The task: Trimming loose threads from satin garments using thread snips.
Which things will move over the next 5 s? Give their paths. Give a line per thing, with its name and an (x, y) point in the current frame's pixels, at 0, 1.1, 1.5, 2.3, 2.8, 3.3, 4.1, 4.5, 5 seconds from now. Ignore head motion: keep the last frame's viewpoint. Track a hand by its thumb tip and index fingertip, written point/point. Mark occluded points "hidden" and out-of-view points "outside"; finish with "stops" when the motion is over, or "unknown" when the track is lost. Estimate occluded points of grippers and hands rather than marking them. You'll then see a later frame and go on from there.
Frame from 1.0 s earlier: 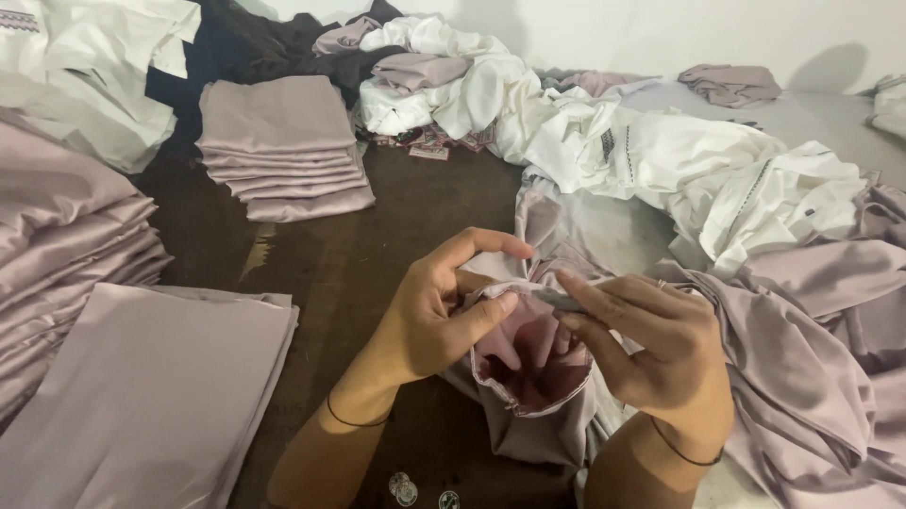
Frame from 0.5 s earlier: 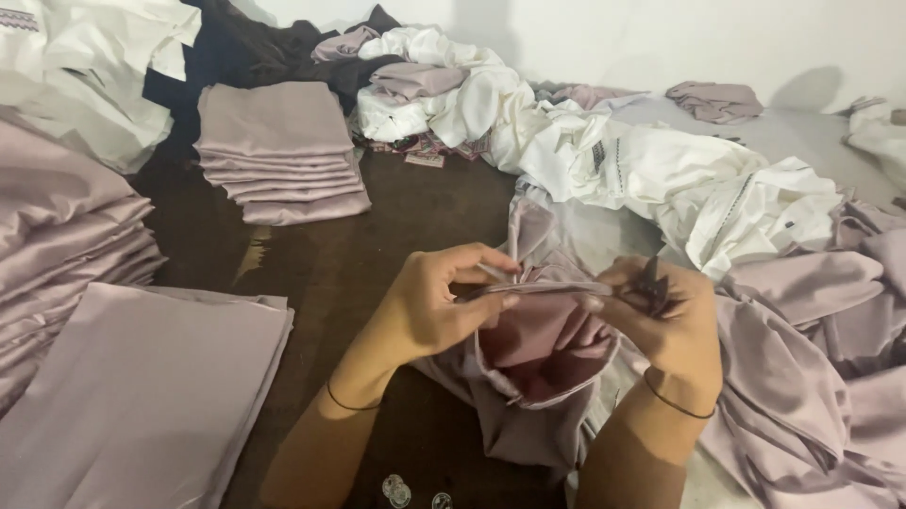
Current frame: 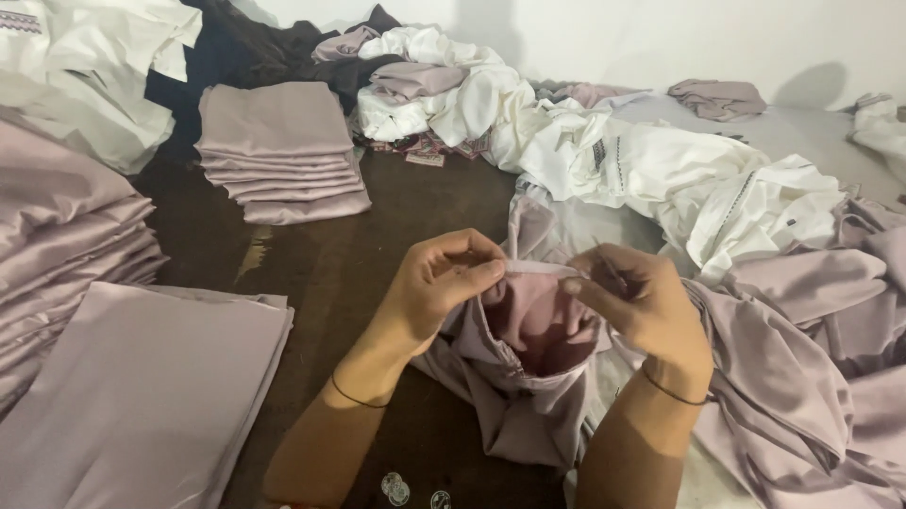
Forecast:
mauve satin garment: (532, 346) (535, 363) (539, 365) (535, 375) (533, 377) (537, 374) (523, 361) (520, 361) (533, 350)
metal thread snips: (614, 281) (594, 313) (579, 315) (563, 329) (634, 321) (628, 310) (680, 242) (589, 291) (648, 294)
left hand: (508, 269)/(513, 264) (507, 298)/(526, 269) (512, 306)/(535, 272) (517, 319)/(542, 287) (511, 314)/(537, 285) (513, 299)/(523, 279) (495, 294)/(505, 280) (505, 294)/(516, 266) (481, 253)/(485, 237)
right hand: (558, 294)/(563, 280) (565, 327)/(577, 282) (558, 331)/(564, 292) (555, 346)/(557, 305) (588, 329)/(577, 278) (550, 311)/(553, 322) (625, 234)/(604, 242) (527, 294)/(529, 279) (604, 267)/(595, 264)

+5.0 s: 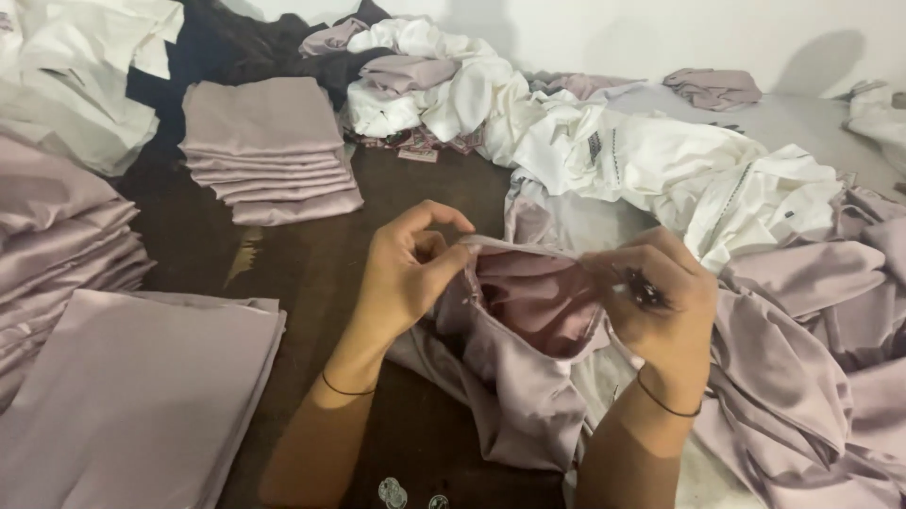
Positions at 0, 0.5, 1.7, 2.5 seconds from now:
mauve satin garment: (527, 351) (512, 338) (515, 359) (520, 367)
metal thread snips: (643, 291) (612, 322) (602, 299) (595, 280)
left hand: (471, 252)/(476, 235) (477, 243)/(460, 226) (505, 257)/(499, 257) (524, 291)/(519, 295)
right hand: (597, 264)/(588, 262) (599, 288)/(573, 291) (543, 271)/(547, 276) (572, 284)/(551, 255)

